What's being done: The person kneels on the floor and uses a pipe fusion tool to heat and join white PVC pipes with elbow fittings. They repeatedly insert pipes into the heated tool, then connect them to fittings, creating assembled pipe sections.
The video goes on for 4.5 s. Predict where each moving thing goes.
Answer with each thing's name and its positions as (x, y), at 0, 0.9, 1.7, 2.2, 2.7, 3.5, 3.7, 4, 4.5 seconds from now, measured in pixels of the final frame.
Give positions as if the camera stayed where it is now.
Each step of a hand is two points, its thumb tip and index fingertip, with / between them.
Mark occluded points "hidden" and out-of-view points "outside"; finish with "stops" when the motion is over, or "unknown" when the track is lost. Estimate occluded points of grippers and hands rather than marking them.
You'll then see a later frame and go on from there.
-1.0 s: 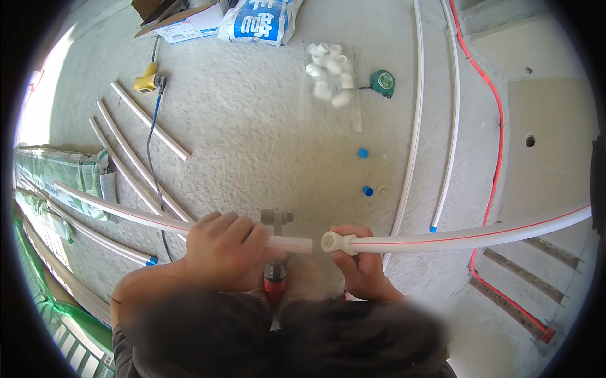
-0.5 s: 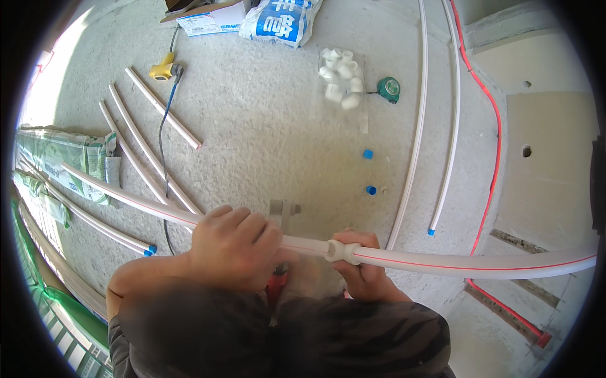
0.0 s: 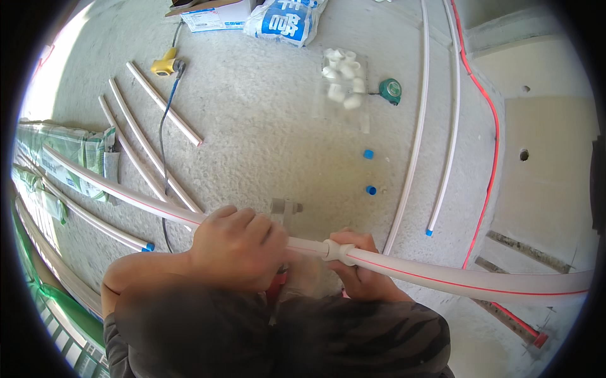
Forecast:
white red-striped pipe: (170, 212) (166, 211) (161, 211) (160, 62) hidden hidden hidden hidden hidden
white red-striped pipe with elbow fitting: (469, 283) (470, 280) (463, 310) (517, 256) (428, 369) (424, 366) (425, 363) (433, 358) (448, 335)
left hand: (287, 254)/(269, 239) (290, 257)/(271, 250) (290, 263)/(275, 252) unknown
right hand: (327, 261)/(336, 239) (320, 266)/(329, 240) (314, 269)/(326, 261) (344, 228)/(331, 220) (302, 302)/(305, 285) (290, 306)/(319, 292) (292, 307)/(320, 292) (300, 303)/(330, 289) (306, 288)/(331, 276)

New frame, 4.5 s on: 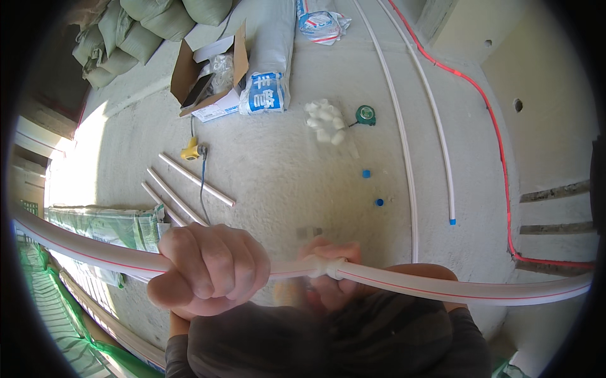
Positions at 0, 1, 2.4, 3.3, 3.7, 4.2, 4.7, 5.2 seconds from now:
white red-striped pipe: (147, 265) outside outside (122, 190) (211, 126) (386, 103) (424, 120) (433, 168)
white red-striped pipe with elbow fitting: (459, 292) (265, 193) (266, 102) (235, 82) (241, 110) (248, 137) (233, 164) (240, 135)
right hand: (313, 272)/(321, 253) (302, 224)/(336, 145) (294, 245)/(323, 221) (302, 252)/(290, 210) (310, 245)/(286, 211) (300, 219)/(308, 195) (306, 231)/(310, 216) (296, 240)/(314, 223)

